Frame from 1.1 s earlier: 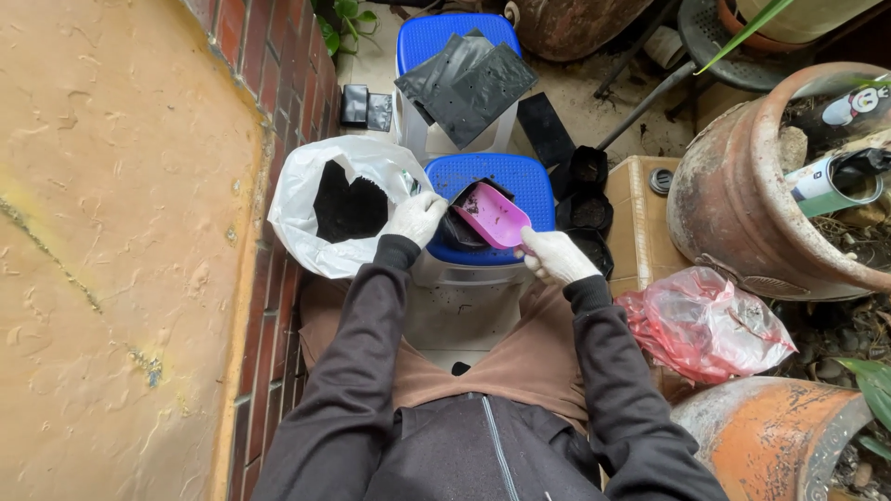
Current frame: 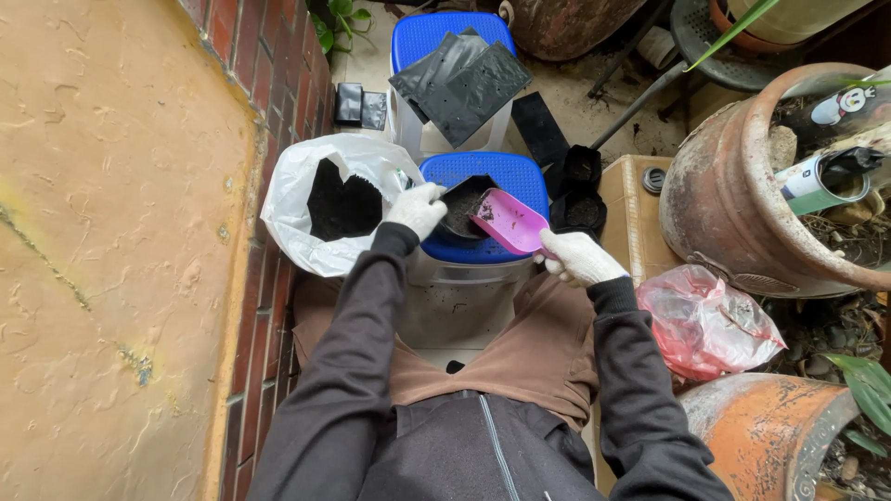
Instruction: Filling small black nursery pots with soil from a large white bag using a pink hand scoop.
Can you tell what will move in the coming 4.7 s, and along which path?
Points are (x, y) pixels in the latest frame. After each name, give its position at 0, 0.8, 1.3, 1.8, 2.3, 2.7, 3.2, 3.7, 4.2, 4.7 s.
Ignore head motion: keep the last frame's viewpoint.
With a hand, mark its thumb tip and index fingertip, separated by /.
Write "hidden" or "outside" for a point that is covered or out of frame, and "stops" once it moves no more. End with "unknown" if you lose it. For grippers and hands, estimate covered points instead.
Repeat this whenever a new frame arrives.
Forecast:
pink hand scoop: (510, 221) (484, 211) (487, 208) (487, 208) (488, 212) (487, 212) (492, 215) (490, 204) (483, 206) (478, 207)
left hand: (443, 201)/(443, 198) (441, 209)/(440, 211) (440, 209)/(440, 213) (441, 210)/(439, 213) (462, 177)/(450, 175) (455, 169)/(451, 174) (478, 167)/(483, 168) (449, 177)/(453, 178) (441, 209)/(440, 208) (438, 206)/(440, 210)
right hand: (531, 227)/(546, 258) (503, 219)/(513, 248) (510, 218)/(513, 248) (506, 222)/(507, 248) (501, 244)/(509, 252) (498, 244)/(507, 250) (505, 248)/(507, 256) (505, 234)/(514, 244) (502, 230)/(513, 245) (498, 227)/(511, 246)

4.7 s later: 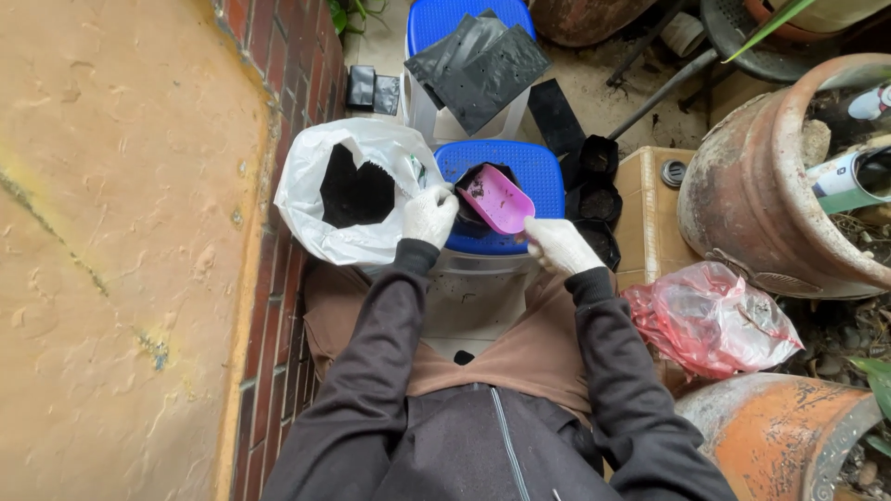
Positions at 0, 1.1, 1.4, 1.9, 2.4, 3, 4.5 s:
left hand: (455, 197)/(456, 201) (459, 197)/(456, 202) (469, 178)/(460, 178) (466, 169)/(462, 173) (468, 169)/(463, 170) (463, 186)/(455, 188) (461, 206)/(453, 200)
right hand: (518, 220)/(530, 241) (515, 207)/(535, 237) (526, 213)/(536, 240) (529, 214)/(535, 243) (528, 206)/(537, 237) (536, 210)/(544, 242) (528, 217)/(537, 247)

